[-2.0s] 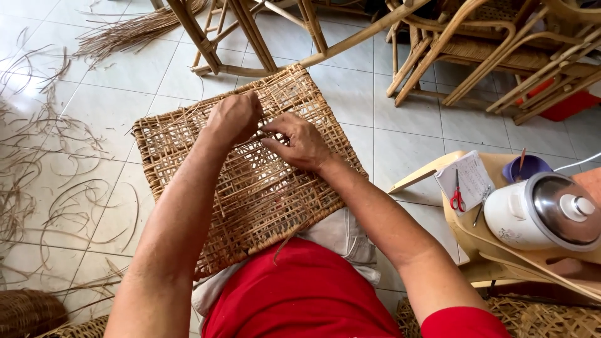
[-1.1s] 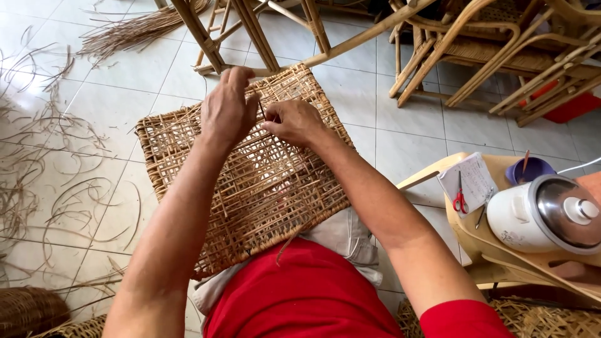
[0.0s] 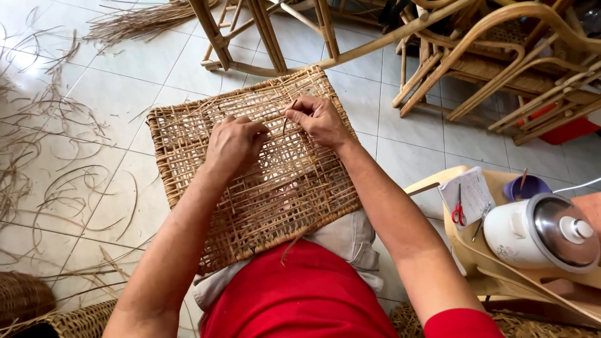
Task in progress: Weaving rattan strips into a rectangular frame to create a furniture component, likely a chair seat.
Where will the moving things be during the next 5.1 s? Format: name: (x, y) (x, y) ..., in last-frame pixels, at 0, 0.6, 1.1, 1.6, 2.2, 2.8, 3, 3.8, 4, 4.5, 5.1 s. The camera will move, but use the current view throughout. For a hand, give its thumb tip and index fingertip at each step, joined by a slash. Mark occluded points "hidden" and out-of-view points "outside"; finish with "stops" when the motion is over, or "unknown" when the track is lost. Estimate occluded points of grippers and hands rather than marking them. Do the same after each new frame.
short thin rattan strip: (285, 118) (288, 120) (289, 121) (285, 119) (284, 120) (281, 119) (280, 118) (277, 125) (277, 126) (279, 131) (281, 131)
left hand: (263, 136)/(263, 135) (273, 130)/(274, 129) (246, 152)/(246, 150) (250, 144)/(250, 143) (271, 132)/(271, 134) (274, 134)/(277, 133) (275, 135)/(276, 132) (274, 134)/(277, 131) (276, 135)/(278, 132) (275, 137)/(276, 135) (279, 129)/(276, 129)
right hand: (287, 113)/(288, 116) (292, 112)/(291, 115) (294, 111)/(292, 112) (283, 108)/(283, 108) (281, 108)/(288, 101) (279, 110)/(276, 99) (281, 114)/(272, 104) (285, 126)/(278, 121) (282, 128)/(275, 125) (292, 134)/(279, 134) (292, 133)/(283, 136)

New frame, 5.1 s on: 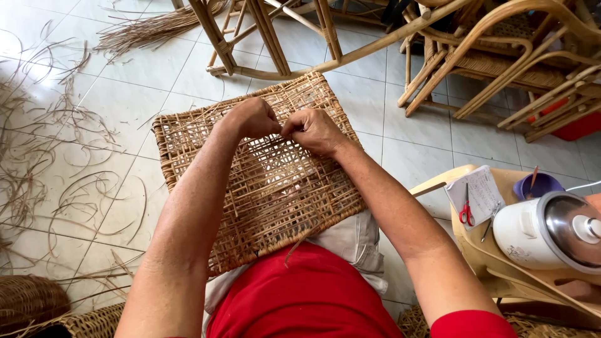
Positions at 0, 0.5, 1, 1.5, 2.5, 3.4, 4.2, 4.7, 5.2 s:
short thin rattan strip: (281, 133) (281, 134) (280, 129) (272, 115) (272, 106) (274, 107) (274, 118) stops
left hand: (279, 131)/(277, 131) (276, 134)/(274, 131) (272, 129)/(272, 133) (263, 92)/(257, 95) (271, 89)/(264, 95) (266, 122)/(265, 127) (277, 126)/(279, 126) (272, 126)/(272, 125) (275, 126)/(274, 123)
right hand: (292, 135)/(283, 138) (292, 137)/(286, 141) (290, 135)/(285, 140) (288, 129)/(280, 124) (274, 114)/(276, 115) (280, 111)/(271, 100) (279, 121)/(275, 122) (279, 117)/(276, 120) (281, 119)/(275, 128)

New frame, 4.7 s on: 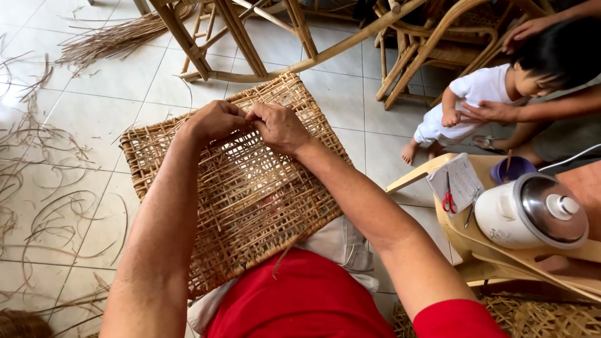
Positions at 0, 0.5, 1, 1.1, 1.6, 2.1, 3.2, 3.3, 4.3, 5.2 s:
woven rattan seat frame: (237, 182) (235, 181) (237, 182) (236, 182) (237, 182) (237, 181) (240, 177) (243, 178) (184, 101) (201, 207)
left hand: (249, 130)/(249, 129) (252, 130)/(250, 127) (251, 125)/(245, 129) (251, 123)/(244, 129) (233, 102)/(232, 107) (235, 102)/(232, 107) (161, 269)/(116, 234) (140, 263)/(129, 221) outside (110, 196)/(110, 189)
right hand: (255, 121)/(251, 123) (257, 122)/(252, 131) (257, 125)/(254, 134) (255, 126)/(251, 135) (257, 124)/(248, 128) (261, 131)/(258, 128) (350, 158)/(339, 143) (346, 170)/(339, 146) (402, 122)/(393, 126) (281, 164)/(268, 163)

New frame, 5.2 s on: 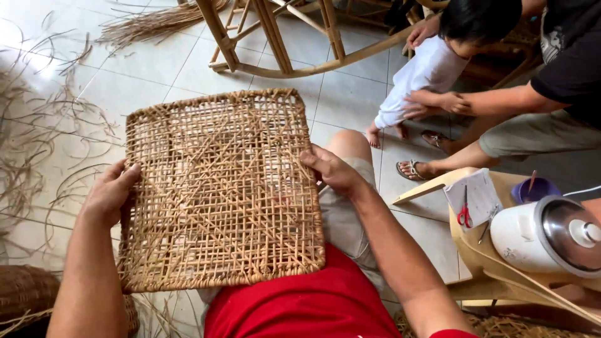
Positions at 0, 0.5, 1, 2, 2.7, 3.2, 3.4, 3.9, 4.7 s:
woven rattan seat frame: (221, 190) (222, 190) (222, 191) (216, 192) (218, 191) (200, 191) (201, 181) (214, 168) (240, 159)
left hand: (136, 169)/(136, 163) (214, 171)/(203, 142) (284, 190)/(274, 154) (284, 197)/(281, 162) (213, 336)/outside (137, 252)/(152, 240) (108, 213)/(108, 217) (121, 159)/(115, 156) (174, 207)/(170, 176)
right hand: (303, 156)/(290, 154) (303, 167)/(294, 167) (315, 172)/(302, 172) (301, 143)/(304, 108) (272, 102)/(269, 98) (291, 118)/(300, 119) (336, 156)/(308, 141) (326, 198)/(326, 159) (321, 202)/(302, 184)

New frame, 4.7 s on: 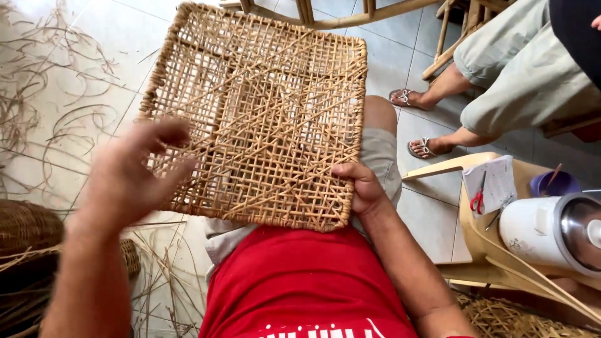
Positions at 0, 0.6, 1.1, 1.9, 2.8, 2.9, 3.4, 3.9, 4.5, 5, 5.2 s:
woven rattan seat frame: (255, 120) (243, 118) (248, 115) (245, 118) (247, 109) (247, 111) (243, 111) (242, 108) (244, 109) (243, 113) (249, 109)
long thin rattan strip: hidden (246, 208) (235, 217) (228, 226) (229, 214) (230, 213) (237, 214) (239, 211) (240, 212) (236, 213) (230, 220)
left hand: (188, 163)/(186, 129) (245, 221)/(237, 218) (223, 235)/(225, 228) (215, 239)/(213, 255) (207, 221)/(219, 220) (217, 223)/(226, 224) (223, 221)/(229, 227) (229, 218)/(231, 224) (233, 217)/(234, 222) (232, 217)/(238, 223) (216, 234)/(224, 240)
right hand: (338, 174)/(318, 153) (332, 150)/(316, 144) (329, 174)/(326, 148) (335, 178)/(325, 169) (330, 177)/(321, 165) (331, 172)/(321, 165) (338, 162)/(340, 133) (338, 149)/(335, 125) (350, 131)/(346, 124) (330, 169)/(326, 160) (341, 160)/(333, 135)

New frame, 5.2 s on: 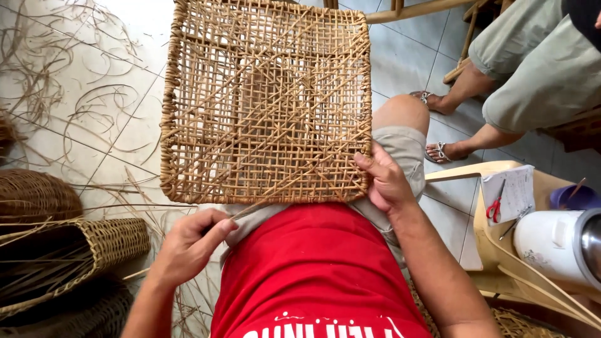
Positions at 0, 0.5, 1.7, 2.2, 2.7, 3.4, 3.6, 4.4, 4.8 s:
long thin rattan strip: (244, 212) (281, 256) (333, 201) (331, 204) (331, 202) (334, 207) (343, 200) (355, 199) (340, 202)
left hand: (230, 224)/(237, 231) (256, 326)/(256, 315) (301, 246)/(294, 250) (303, 276)/(313, 264) (311, 267)/(308, 256) (292, 218)/(299, 194) (291, 219)/(296, 210) (248, 212)/(252, 208) (238, 187)/(246, 193)
right hand: (359, 160)/(352, 134) (300, 244)/(273, 213) (331, 249)/(326, 241) (325, 260)/(321, 255) (316, 252)/(321, 254) (377, 227)/(364, 214) (391, 224)/(379, 210) (406, 192)/(409, 180) (421, 234)/(392, 205)

